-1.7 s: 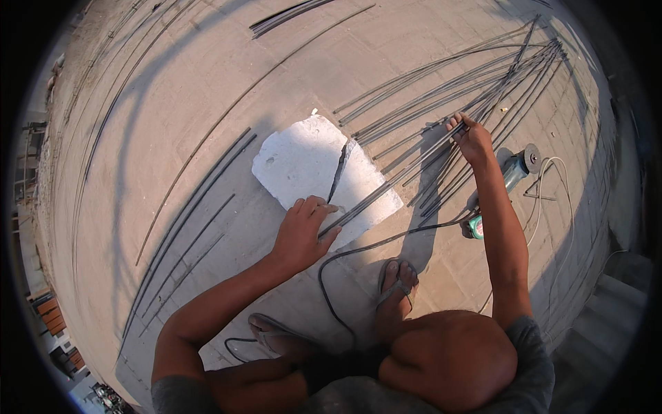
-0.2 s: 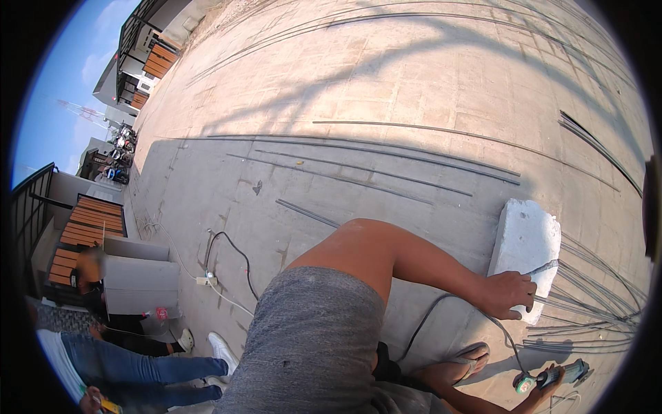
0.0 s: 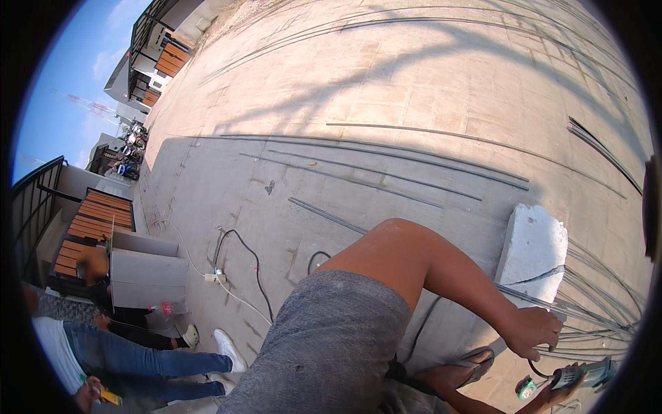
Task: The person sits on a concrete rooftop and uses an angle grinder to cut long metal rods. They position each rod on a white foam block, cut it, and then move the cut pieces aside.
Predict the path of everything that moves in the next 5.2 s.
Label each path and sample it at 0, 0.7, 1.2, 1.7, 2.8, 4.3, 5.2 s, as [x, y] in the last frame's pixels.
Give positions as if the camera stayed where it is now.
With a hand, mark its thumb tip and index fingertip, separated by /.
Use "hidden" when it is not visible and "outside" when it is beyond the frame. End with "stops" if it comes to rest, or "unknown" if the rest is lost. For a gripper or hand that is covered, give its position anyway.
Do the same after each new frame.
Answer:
teal angle grinder: [583, 375] [586, 376] [576, 383] [571, 386] [557, 350] stops
bunch of thin metal rods: [499, 287] [499, 287] [499, 287] [499, 287] [497, 287] [483, 285] [490, 288]
left hand: [532, 361]/[547, 350] [562, 391]/[577, 372] [540, 385]/[550, 377] [531, 388]/[540, 377] [495, 288]/[476, 287] [499, 295]/[483, 301] [496, 291]/[479, 294]
right hand: [576, 379]/[582, 369] [596, 378]/[603, 361] [588, 385]/[595, 366] [581, 387]/[584, 374] [546, 349]/[555, 347] stops

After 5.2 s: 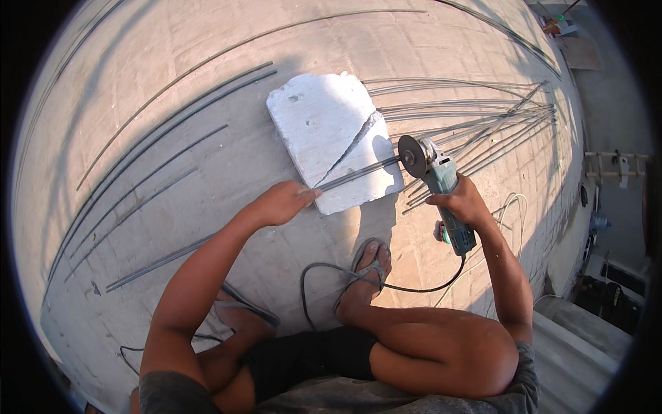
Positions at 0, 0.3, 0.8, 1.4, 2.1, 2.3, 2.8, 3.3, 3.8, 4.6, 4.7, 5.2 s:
teal angle grinder: [444, 189] [443, 190] [439, 189] [438, 187] [438, 173] [435, 178] [442, 183] [440, 185] stops
left hand: [319, 191]/[307, 206] [322, 192]/[307, 205] [319, 192]/[308, 202] [323, 190]/[315, 200] [328, 186]/[317, 194] [324, 188]/[312, 196] [317, 193]/[305, 204] [316, 193]/[301, 206] stops

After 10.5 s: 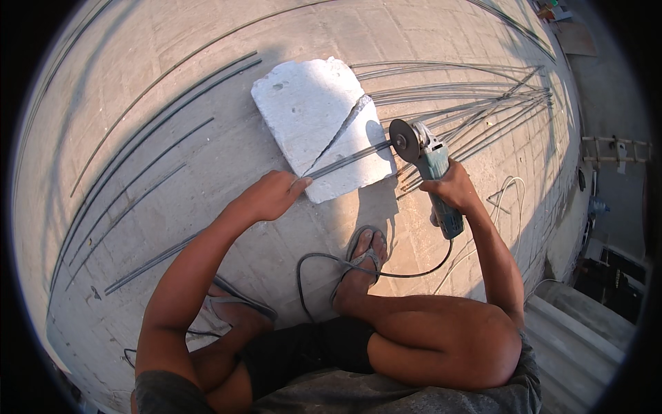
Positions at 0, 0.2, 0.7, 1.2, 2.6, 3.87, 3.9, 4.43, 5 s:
teal angle grinder: [434, 172] [436, 173] [436, 173] [434, 172] [434, 172] [462, 178] [463, 178] [459, 180] [458, 191]
bunch of thin metal rods: [302, 179] [302, 179] [302, 180] [300, 180] [303, 180] [282, 185] [282, 185] [266, 193] [266, 193]
left hand: [310, 181]/[288, 199] [310, 181]/[287, 201] [309, 181]/[286, 202] [309, 181]/[286, 201] [309, 182]/[286, 202] [301, 183]/[276, 194] [299, 182]/[274, 190] [427, 244]/[431, 222] [407, 246]/[411, 236]
right hand: [425, 187]/[435, 171] [426, 188]/[436, 172] [426, 189]/[436, 172] [425, 187]/[435, 170] [425, 188]/[437, 170] [449, 184]/[451, 183] [450, 183]/[451, 183] [456, 164]/[445, 166] [444, 177]/[434, 178]

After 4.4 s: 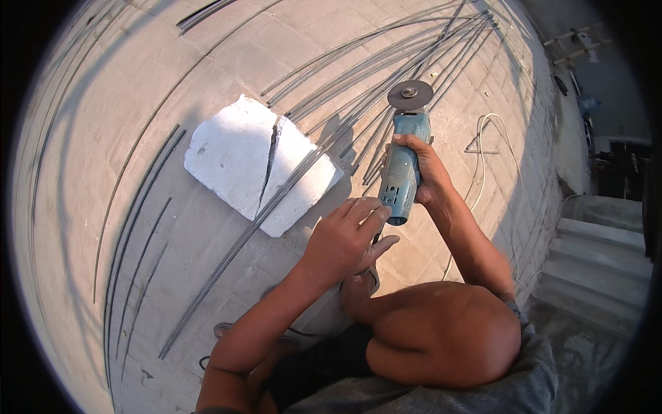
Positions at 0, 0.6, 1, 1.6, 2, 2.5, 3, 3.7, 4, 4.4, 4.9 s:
teal angle grinder: [405, 153] [404, 167] [404, 173] [399, 164] [435, 136] [449, 131] stops
bunch of thin metal rods: [251, 229] [251, 229] [251, 229] [251, 229] [251, 229] [251, 229] [251, 229] [224, 276] [228, 273] [213, 272] [165, 282]
left hand: [391, 236]/[384, 214] [378, 242]/[375, 233] [408, 231]/[376, 194] [399, 227]/[369, 203] [376, 233]/[363, 210] [368, 236]/[358, 217] [363, 251]/[358, 230] [231, 287]/[219, 273] [232, 277]/[228, 284] [214, 276]/[210, 288] [170, 285]/[164, 292]
right hand: [395, 138]/[389, 144] [392, 157]/[384, 161] [407, 162]/[394, 163] [381, 185]/[387, 177] [417, 140]/[419, 143] [437, 134]/[443, 143] [445, 155]/[456, 159] [331, 277]/[342, 267] [341, 264]/[351, 261] [341, 254]/[352, 253] [342, 249]/[356, 251]

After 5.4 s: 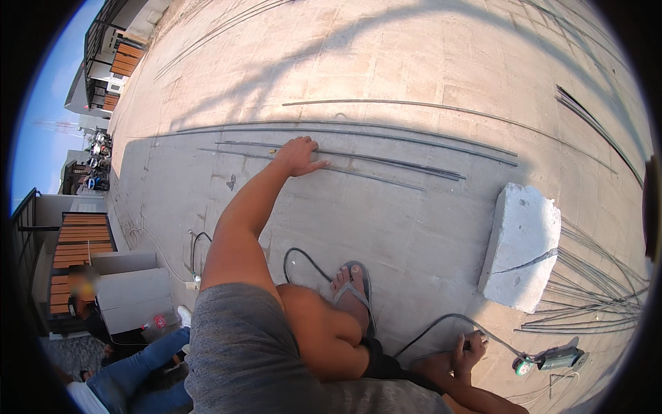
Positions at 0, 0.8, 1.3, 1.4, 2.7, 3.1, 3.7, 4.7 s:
bunch of thin metal rods: [331, 153] [343, 154] [343, 154] [343, 154] [353, 154] [347, 155] [368, 159] [396, 165]
left hand: [325, 159]/[311, 148] [377, 187]/[370, 183] [378, 196]/[371, 192] [379, 195]/[373, 190] [364, 179]/[363, 173] [372, 176]/[369, 170] [406, 175]/[405, 170] [420, 180]/[419, 177]
right hand: [462, 334]/[464, 344] [463, 332]/[465, 343] [461, 333]/[463, 342] [460, 334]/[463, 341] [450, 334]/[455, 339] [453, 335]/[457, 341] [451, 334]/[455, 339] [444, 328]/[449, 328]

